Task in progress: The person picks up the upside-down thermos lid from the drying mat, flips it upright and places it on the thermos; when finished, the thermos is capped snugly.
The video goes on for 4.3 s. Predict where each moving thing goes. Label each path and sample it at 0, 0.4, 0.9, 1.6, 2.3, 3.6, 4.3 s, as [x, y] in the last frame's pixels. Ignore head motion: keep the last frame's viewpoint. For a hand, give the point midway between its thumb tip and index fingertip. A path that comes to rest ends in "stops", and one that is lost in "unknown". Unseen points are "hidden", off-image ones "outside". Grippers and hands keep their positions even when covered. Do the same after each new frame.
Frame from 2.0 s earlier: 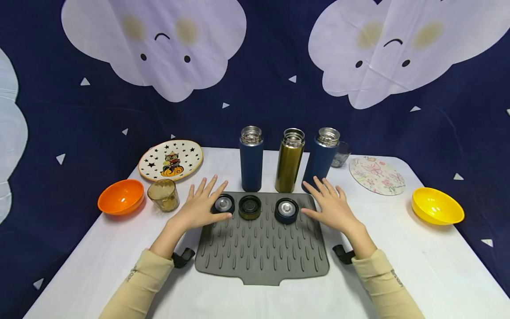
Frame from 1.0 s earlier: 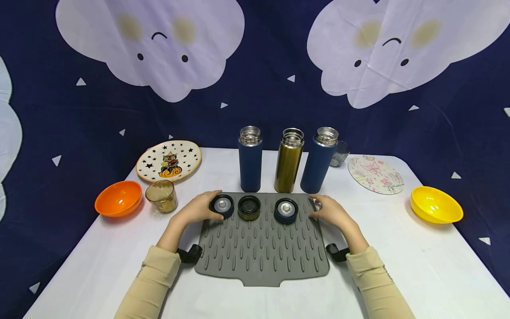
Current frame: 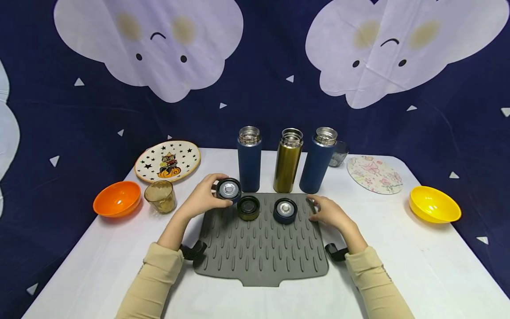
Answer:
blue thermos lid with black top: [229, 191] [236, 180] [244, 174] [248, 177] [249, 175] [242, 124] [249, 131]
left hand: [230, 190] [239, 179] [247, 173] [250, 176] [248, 172] [246, 122] [251, 128]
right hand: [309, 207] [309, 207] [288, 180] [261, 176] [257, 182] [257, 152] [252, 152]

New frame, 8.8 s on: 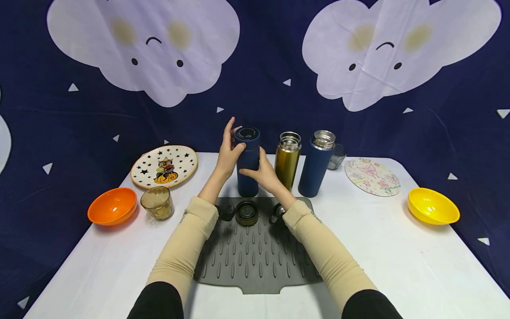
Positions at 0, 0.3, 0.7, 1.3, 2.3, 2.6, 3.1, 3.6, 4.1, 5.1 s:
left hand: [240, 130] [242, 130] [245, 130] [247, 131] [242, 132] [245, 136] [235, 142] [242, 184] [247, 200] [248, 210]
right hand: [248, 156] [249, 156] [250, 156] [249, 156] [249, 156] [251, 159] [279, 182] [302, 197] [305, 207] [308, 214]

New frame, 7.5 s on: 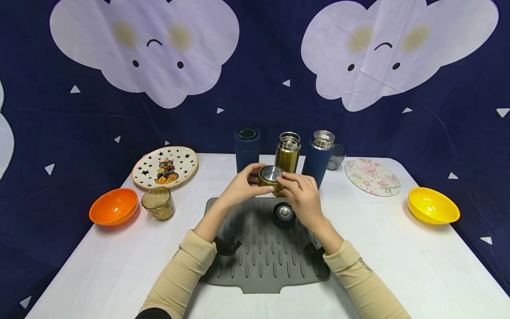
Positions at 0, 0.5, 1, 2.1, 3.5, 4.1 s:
gold thermos lid: [271, 177] [269, 176] [286, 144] [289, 137] stops
left hand: [269, 176] [271, 175] [287, 143] [289, 135] stops
right hand: [280, 185] [281, 180] [294, 162] [288, 158] stops

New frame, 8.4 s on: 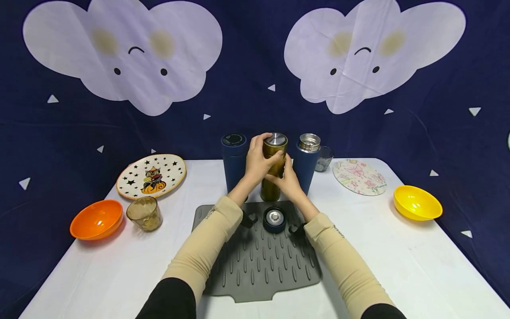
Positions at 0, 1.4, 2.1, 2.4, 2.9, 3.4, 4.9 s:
blue thermos lid with steel top: [274, 220] [274, 220] [274, 220] [274, 219] [274, 215] [274, 204] [277, 188]
left hand: [277, 142] [277, 180] [279, 210] [278, 216] [278, 214] [278, 202] [276, 187]
right hand: [275, 161] [291, 200] [295, 207] [295, 209] [295, 209] [293, 203] [285, 195]

